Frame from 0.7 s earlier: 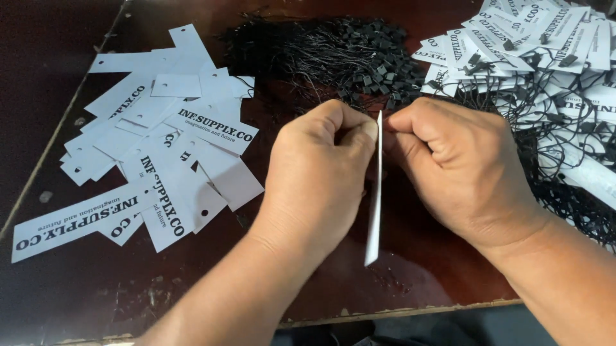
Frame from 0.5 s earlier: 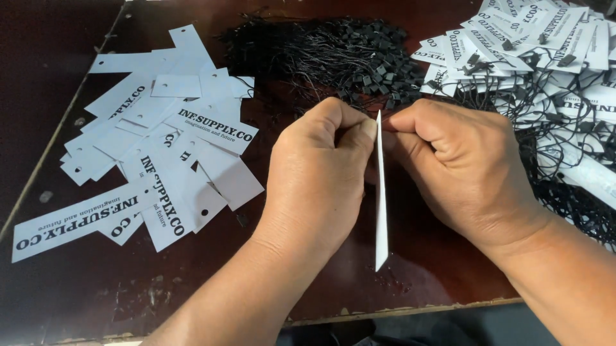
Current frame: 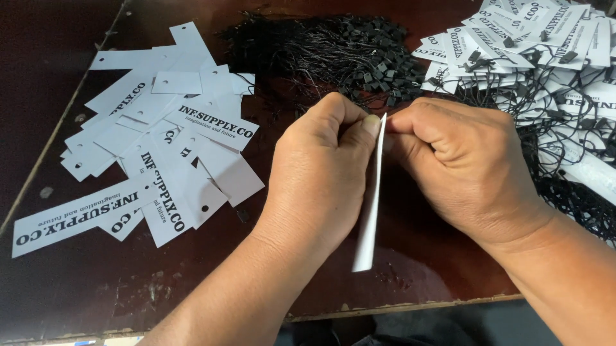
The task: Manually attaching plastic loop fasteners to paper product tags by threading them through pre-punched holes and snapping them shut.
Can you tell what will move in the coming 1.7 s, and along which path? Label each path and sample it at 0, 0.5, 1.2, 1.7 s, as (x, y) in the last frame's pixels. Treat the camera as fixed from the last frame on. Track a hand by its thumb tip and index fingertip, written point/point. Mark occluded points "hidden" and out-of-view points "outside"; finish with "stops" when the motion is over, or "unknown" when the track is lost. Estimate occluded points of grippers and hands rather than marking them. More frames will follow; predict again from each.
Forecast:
white printed paper tag with black loop fastener: (372, 194) (377, 200) (429, 47) (433, 53)
left hand: (371, 120)/(371, 146) (362, 115)/(358, 141) (273, 75)/(278, 94) (362, 128)/(350, 137)
right hand: (383, 127)/(390, 143) (386, 125)/(375, 116) (423, 99)/(404, 114) (445, 86)/(480, 28)

